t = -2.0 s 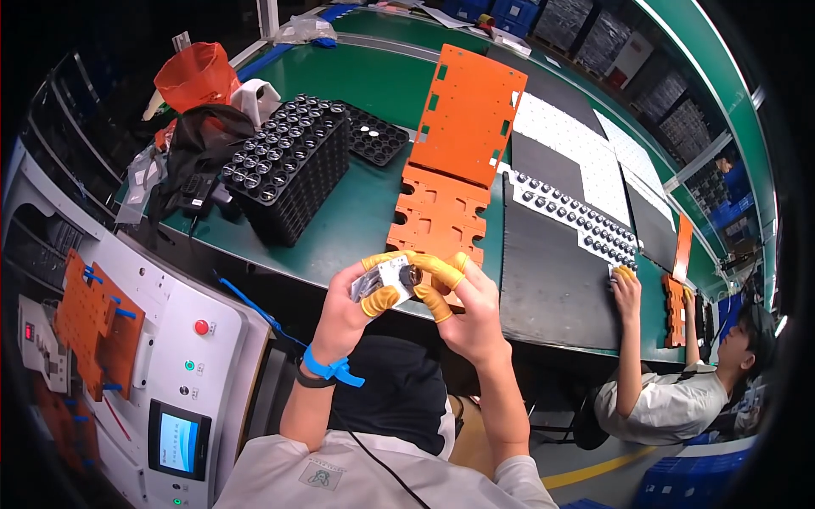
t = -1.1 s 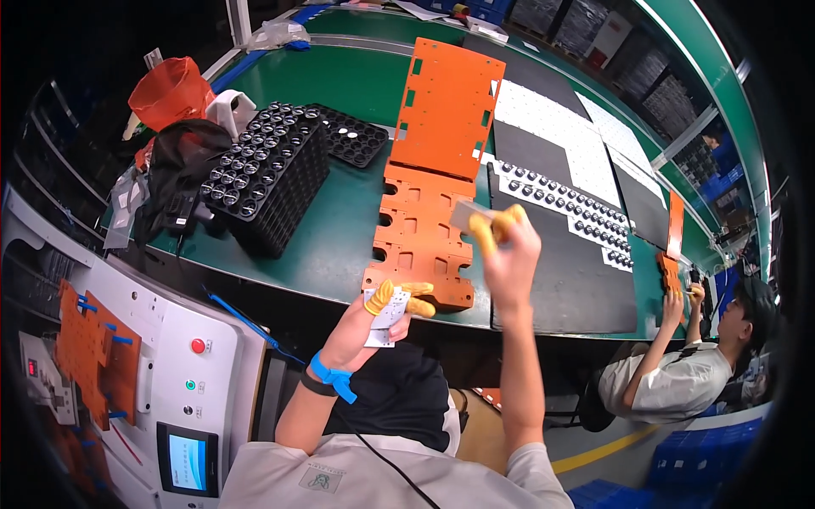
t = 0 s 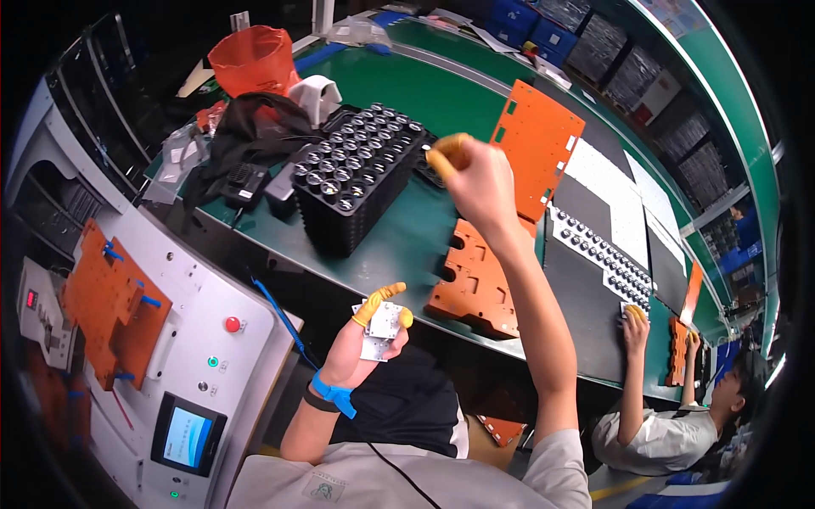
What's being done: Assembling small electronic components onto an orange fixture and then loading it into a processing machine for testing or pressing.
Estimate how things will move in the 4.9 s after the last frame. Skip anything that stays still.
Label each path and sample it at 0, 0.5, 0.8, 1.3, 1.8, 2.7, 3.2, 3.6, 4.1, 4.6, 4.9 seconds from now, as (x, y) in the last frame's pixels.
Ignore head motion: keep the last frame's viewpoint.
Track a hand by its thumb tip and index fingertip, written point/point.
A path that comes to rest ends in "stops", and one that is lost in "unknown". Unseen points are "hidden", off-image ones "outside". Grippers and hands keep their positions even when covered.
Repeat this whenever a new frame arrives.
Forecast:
white square circuit board: hidden hidden hidden (458, 308) (462, 316) (462, 327) (492, 329) (522, 272) (506, 267) (508, 267) (514, 268)
stack of white circuit boards: (379, 330) (373, 335) (400, 329) (429, 334) (430, 313) (430, 319) (450, 346) (433, 339) (408, 330) (410, 321) (384, 317)
black round component: hidden hidden (449, 189) (489, 311) (474, 313) (467, 326) hidden hidden hidden hidden hidden
left hand: (373, 299)/(404, 288) (372, 308)/(393, 304) (395, 288)/(424, 293) (442, 302)/(461, 288) (452, 317)/(461, 298) (457, 333)/(459, 303) (445, 318)/(477, 330) (432, 312)/(465, 321) (397, 292)/(429, 307) (410, 292)/(433, 293) (377, 281)/(410, 289)
right hand: (432, 160)/(446, 154) (412, 127)/(422, 120) (444, 203)/(458, 177) (491, 325)/(500, 297) (477, 323)/(483, 302) (466, 339)/(478, 318) (492, 329)/(509, 310) (526, 269)/(527, 284) (509, 267)/(515, 289) (513, 268)/(516, 279) (517, 265)/(529, 270)

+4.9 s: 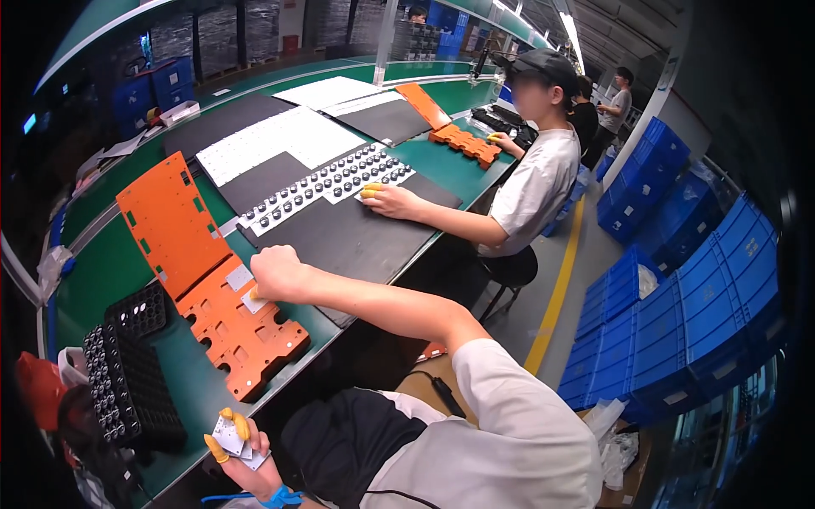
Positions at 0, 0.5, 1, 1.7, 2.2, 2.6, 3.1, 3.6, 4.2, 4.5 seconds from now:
white square circuit board: hidden (224, 448) (217, 454) (234, 442) (206, 416) (205, 413) (204, 396) (222, 411) (243, 410) (251, 409)
stack of white circuit boards: (237, 442) (228, 465) (223, 473) (250, 462) (223, 441) (222, 441) (221, 441) (219, 442) (245, 447) (252, 442)
black round component: hidden hidden hidden hidden (197, 337) (232, 345) (237, 324) (235, 394) (250, 401) (253, 395)
left hand: (203, 433)/(221, 409) (220, 454)/(214, 424) (215, 462)/(206, 435) (221, 460)/(211, 437) (192, 430)/(186, 400) (197, 422)/(192, 399) (199, 411)/(189, 390) (248, 424)/(198, 396) (277, 417)/(226, 399) (281, 413)/(232, 395)
right hand: (257, 291)/(268, 280) (142, 364)/(138, 346) (109, 345)/(103, 331) (132, 428)/(132, 412) (199, 341)/(204, 334) (234, 348)/(234, 341) (237, 335)/(235, 323) (246, 398)/(223, 384) (266, 405)/(241, 385) (266, 401)/(243, 381)

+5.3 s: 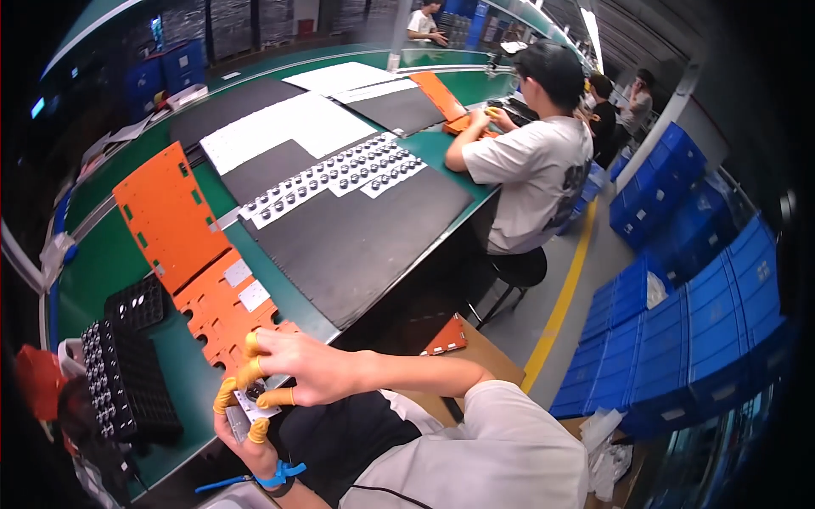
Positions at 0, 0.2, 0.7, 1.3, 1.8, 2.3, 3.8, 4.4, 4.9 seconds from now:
white square circuit board: (256, 402) (257, 401) (256, 398) (295, 296) (284, 315) (270, 320) stops
white square circuit board: hidden hidden hidden hidden hidden hidden (223, 430) (233, 411) (259, 371)
stack of white circuit boards: (237, 422) (260, 422) (274, 417) (226, 451) (224, 448) (233, 459) (229, 450) (229, 427) (242, 402)
left hand: (255, 419)/(225, 380) (229, 411)/(235, 374) (224, 392)/(252, 371) (195, 439)/(217, 438) (202, 440)/(214, 426) (211, 453)/(216, 429) (256, 434)/(211, 409) (244, 414)/(229, 390) (257, 379)/(247, 369)
right hand: (267, 403)/(249, 379) (273, 404)/(247, 380) (267, 392)/(255, 375) (297, 290)/(313, 297) (287, 308)/(307, 310) (197, 336)/(209, 319) (252, 418)/(229, 405) (267, 419)/(235, 393) (267, 380)/(256, 363)

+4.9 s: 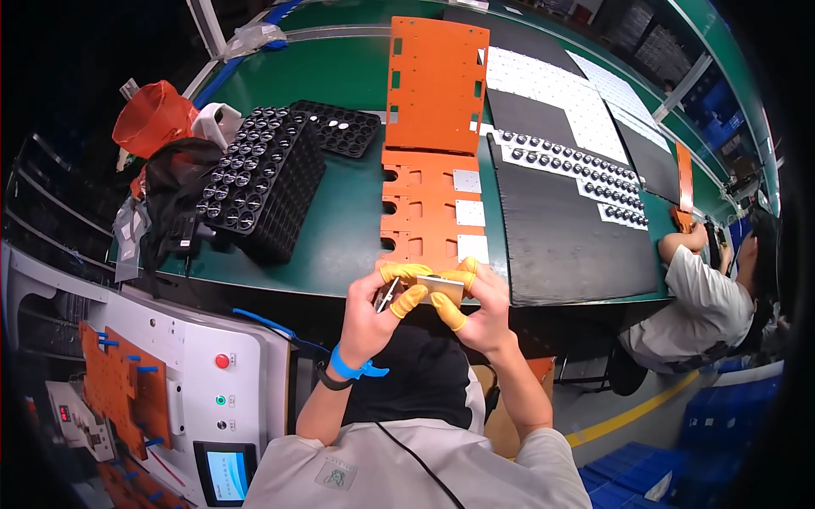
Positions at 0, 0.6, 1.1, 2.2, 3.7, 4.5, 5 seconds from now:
white square circuit board: (441, 288) (385, 176) (398, 175) stops
white square circuit board: hidden hidden hidden hidden (312, 261) (339, 290) (344, 306)
stack of white circuit boards: (387, 295) hidden hidden hidden hidden (320, 308) hidden
black round component: hidden hidden hidden hidden hidden (367, 273) (372, 294)
left hand: (424, 290)/(420, 273) (370, 180)/(361, 177) (385, 174)/(374, 177) (383, 179)/(378, 176) (325, 262)/(332, 233) (372, 309)/(345, 246) (339, 320)/(364, 260)
right hand: (431, 297)/(438, 276) (454, 265)/(464, 237) (448, 271)/(454, 245) (411, 206)/(410, 184) (254, 176)/(275, 165) (383, 282)/(365, 251) (388, 309)/(376, 281)

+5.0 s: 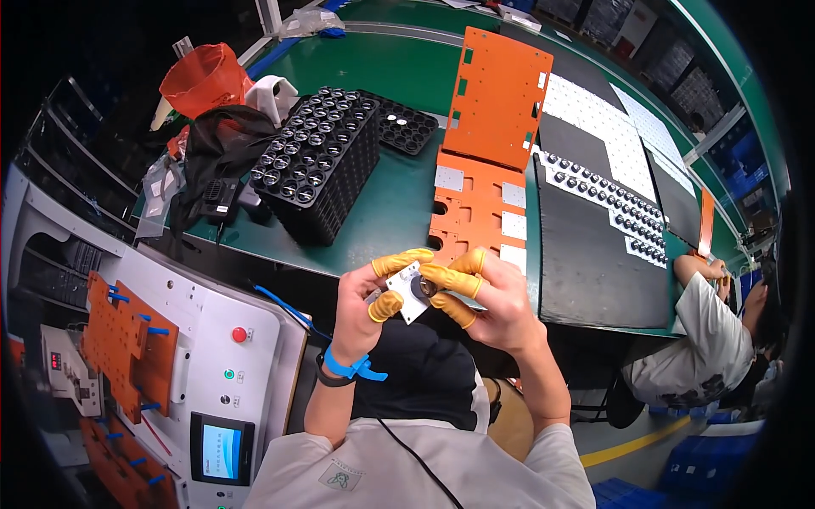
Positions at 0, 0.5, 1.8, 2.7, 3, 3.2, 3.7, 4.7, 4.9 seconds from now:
white square circuit board: (409, 291) (464, 279) (447, 209) stops
stack of white circuit boards: hidden hidden hidden (354, 290) (366, 274) (381, 276) (408, 278) (425, 295) (425, 299)
black round component: (424, 286) (464, 271) hidden hidden hidden hidden hidden hidden hidden
black round component: hidden hidden hidden hidden (381, 239) (404, 273) (419, 277) (432, 287) (432, 291)
left hand: (397, 306)/(418, 252) (433, 284)/(446, 255) (434, 204)/(420, 207) (323, 233)/(386, 243) (331, 223)/(390, 224) (347, 226)/(402, 227) (392, 232)/(437, 229) (327, 281)/(423, 216) (326, 295)/(425, 220)
right hand: (435, 303)/(432, 273) (449, 280)/(466, 254) (437, 277)/(446, 246) (327, 148)/(350, 138) (382, 254)/(391, 224) (415, 289)/(409, 262) (432, 291)/(431, 266) (434, 303)/(440, 273) (435, 305)/(439, 277)

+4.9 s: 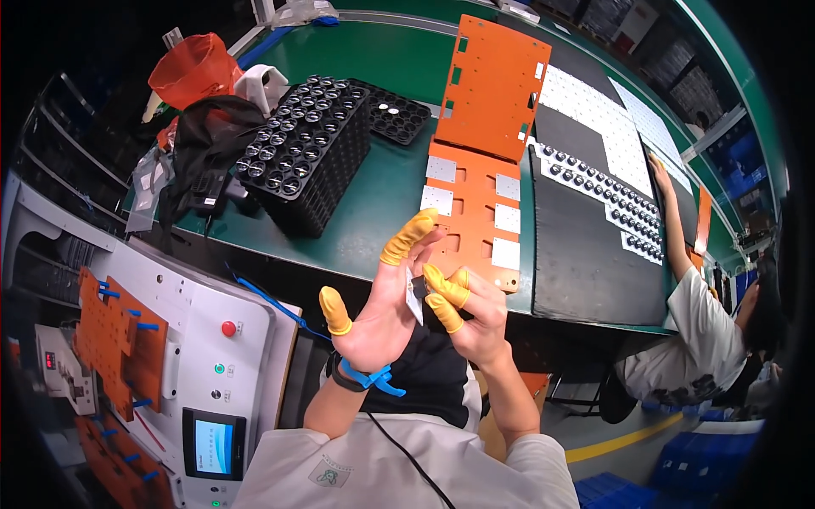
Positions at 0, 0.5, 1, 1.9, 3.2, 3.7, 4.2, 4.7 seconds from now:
orange hinged fixture: (476, 153) (476, 153) (476, 153) (476, 153) (476, 212) (481, 220) (215, 208) (88, 350)
stack of white circuit boards: (414, 295) (452, 286) (462, 286) (430, 241) hidden hidden hidden hidden
black round component: (422, 286) (449, 275) hidden hidden hidden hidden hidden hidden
left hand: (310, 292)/(415, 213) (395, 307)/(442, 221) (455, 285)/(448, 275) (419, 233)/(406, 238) (446, 247)/(421, 251) (461, 253)/(442, 261) (248, 471)/(168, 419) (112, 396)/(112, 393)
right hand: (425, 301)/(428, 272) (442, 297)/(444, 269) (443, 304)/(454, 278) (463, 288)/(482, 234) (505, 267)/(529, 226) (541, 238)/(530, 227) (441, 197)/(416, 164) (86, 297)/(93, 296)

